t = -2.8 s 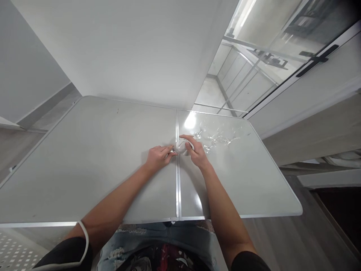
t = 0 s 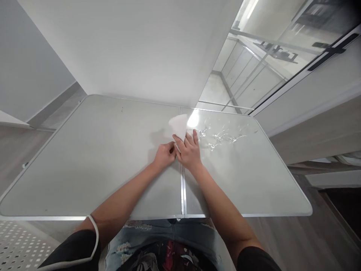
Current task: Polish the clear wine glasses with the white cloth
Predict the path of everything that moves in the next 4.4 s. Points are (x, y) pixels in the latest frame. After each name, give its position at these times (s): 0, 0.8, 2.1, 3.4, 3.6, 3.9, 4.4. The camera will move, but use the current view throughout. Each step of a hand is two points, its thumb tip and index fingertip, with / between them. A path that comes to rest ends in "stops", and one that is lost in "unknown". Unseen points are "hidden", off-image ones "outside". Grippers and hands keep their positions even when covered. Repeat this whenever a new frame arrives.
white cloth: (179, 126) (190, 138) (175, 141) (175, 145) (171, 148) stops
clear wine glass: (178, 148) (188, 146) (171, 140) (169, 138) (169, 138) (172, 139) (173, 139)
left hand: (176, 148)/(175, 153) (184, 152)/(179, 154) (169, 138)/(169, 129) (169, 139)/(172, 134) (168, 138)/(172, 135) (171, 137)/(173, 135) (170, 140)/(174, 133)
right hand: (176, 146)/(172, 137) (206, 136)/(196, 131) (179, 142)/(179, 140) (175, 146)/(173, 145) (173, 150)/(177, 151) (176, 148)/(178, 144) (172, 150)/(173, 151)

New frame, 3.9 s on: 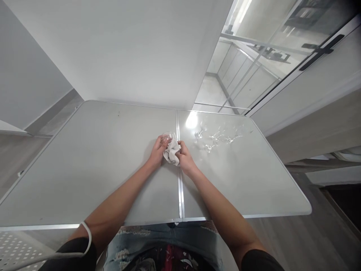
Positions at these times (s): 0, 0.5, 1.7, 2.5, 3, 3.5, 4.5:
white cloth: (172, 152) (170, 153) (169, 154) (167, 157) (182, 145) (172, 149) (176, 149)
clear wine glass: (168, 142) (170, 141) (170, 141) (166, 142) (160, 138) stops
left hand: (167, 139)/(170, 138) (166, 143)/(171, 136) (166, 143)/(173, 137) (167, 144)/(171, 139) (155, 135)/(159, 129) (168, 142)/(157, 133) (170, 144)/(159, 133)
right hand: (172, 151)/(175, 146) (169, 153)/(170, 154) (169, 152)/(168, 152) (169, 152)/(169, 150) (189, 139)/(183, 140) (175, 145)/(174, 147) (177, 145)/(177, 145)

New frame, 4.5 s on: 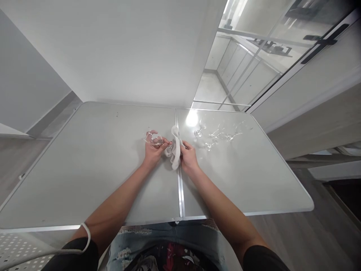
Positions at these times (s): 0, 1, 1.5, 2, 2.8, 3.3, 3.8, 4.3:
white cloth: (175, 148) (171, 151) (170, 148) (171, 150) (169, 154) (170, 154) (171, 154) (176, 158)

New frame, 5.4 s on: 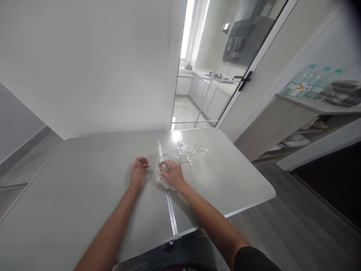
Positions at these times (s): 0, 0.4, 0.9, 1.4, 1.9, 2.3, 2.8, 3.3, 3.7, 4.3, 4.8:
white cloth: (162, 179) (205, 185) (206, 173) (206, 184) (178, 190) (178, 188) (179, 186) (179, 187) (185, 188) (207, 179) (204, 179)
clear wine glass: (165, 163) (208, 162) (208, 155) stops
clear wine glass: (190, 153) (190, 153) (190, 153) (190, 153) (190, 153) (190, 153) (190, 153) (190, 153) (190, 153) (190, 156) (171, 154)
left hand: (140, 161)/(145, 160) (150, 161)/(152, 163) (153, 162)/(153, 167) (155, 163)/(155, 169) (162, 175)/(163, 179) (162, 174)/(164, 178) (162, 174)/(164, 177) (162, 173)/(164, 177) (164, 173)/(167, 172) (197, 166)/(188, 155) (172, 163)/(169, 160)
right hand: (163, 168)/(160, 167) (201, 169)/(200, 170) (205, 158)/(205, 157) (205, 172)/(205, 174) (169, 189)/(173, 186) (170, 186)/(174, 184) (170, 185)/(174, 183) (171, 184)/(175, 182) (177, 187)/(180, 183) (205, 162)/(209, 158) (204, 161)/(203, 161)

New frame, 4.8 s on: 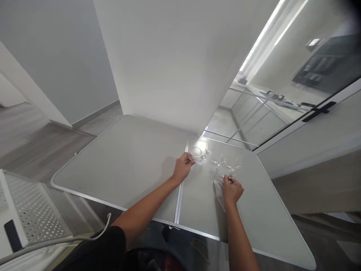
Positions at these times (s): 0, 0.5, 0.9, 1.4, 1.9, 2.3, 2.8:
white cloth: (219, 193) (162, 154) (158, 152) (206, 180) (214, 176) (213, 175) (175, 166)
clear wine glass: (230, 173) (164, 138) (158, 136) stops
clear wine glass: (196, 154) (149, 141) stops
clear wine glass: (204, 151) (204, 151) (204, 151) (204, 151) (204, 151) (206, 147) (141, 149)
clear wine glass: (221, 160) (221, 160) (221, 160) (221, 160) (223, 161) (223, 160) (182, 149)
left hand: (194, 162)/(192, 158) (152, 146)/(150, 144) (149, 146)/(147, 143) (159, 157)/(153, 150) (217, 158)/(207, 142) (213, 152)/(206, 141) (151, 151)/(144, 142)
right hand: (225, 175)/(224, 176) (160, 140)/(161, 141) (155, 140)/(157, 140) (211, 166)/(212, 165) (217, 161)/(222, 162) (220, 162)/(221, 163) (176, 152)/(176, 153)

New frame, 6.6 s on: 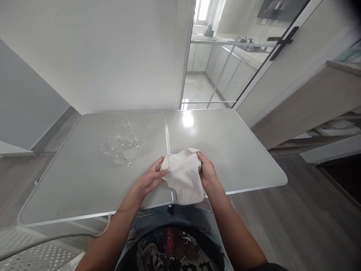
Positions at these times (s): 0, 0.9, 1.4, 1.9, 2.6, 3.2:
white cloth: (184, 176) (179, 157) (181, 161) (191, 150) (174, 144) (175, 140)
clear wine glass: (124, 156) (124, 156) (124, 156) (123, 158) (171, 144) (170, 141)
left hand: (167, 167)/(170, 157) (169, 156)/(170, 159) (171, 179)/(175, 173) (134, 159)/(123, 156) (172, 151)/(168, 142) (171, 148)/(167, 141)
right hand: (197, 151)/(195, 152) (188, 155)/(189, 159) (184, 158)/(184, 157) (194, 149)/(195, 146) (177, 139)/(174, 132) (178, 136)/(174, 130)

